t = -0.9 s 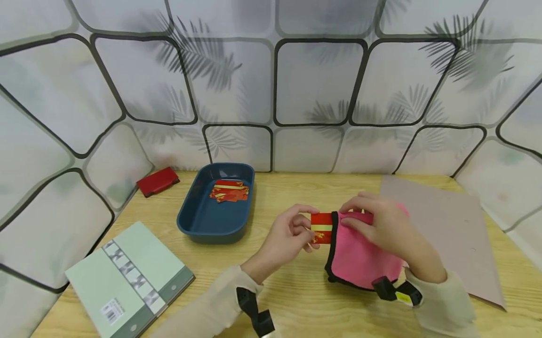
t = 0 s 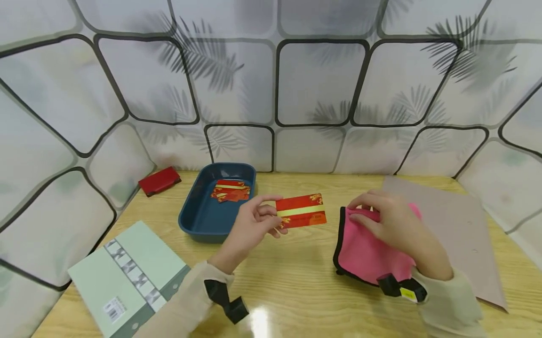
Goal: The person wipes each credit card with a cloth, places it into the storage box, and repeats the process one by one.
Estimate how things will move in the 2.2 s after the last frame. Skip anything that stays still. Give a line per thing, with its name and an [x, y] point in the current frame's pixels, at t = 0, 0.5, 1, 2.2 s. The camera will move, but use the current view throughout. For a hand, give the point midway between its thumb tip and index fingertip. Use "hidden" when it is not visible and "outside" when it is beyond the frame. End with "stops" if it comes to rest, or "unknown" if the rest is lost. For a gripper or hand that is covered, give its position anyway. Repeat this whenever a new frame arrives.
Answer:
red card with gold stripe: [301, 211] [243, 170] [231, 182] [236, 189]
pink cloth with black trim: [373, 250] [366, 254] [362, 253] [329, 239]
left hand: [281, 205] [227, 168] [219, 178] [236, 174]
right hand: [349, 215] [341, 220] [339, 220] [296, 209]

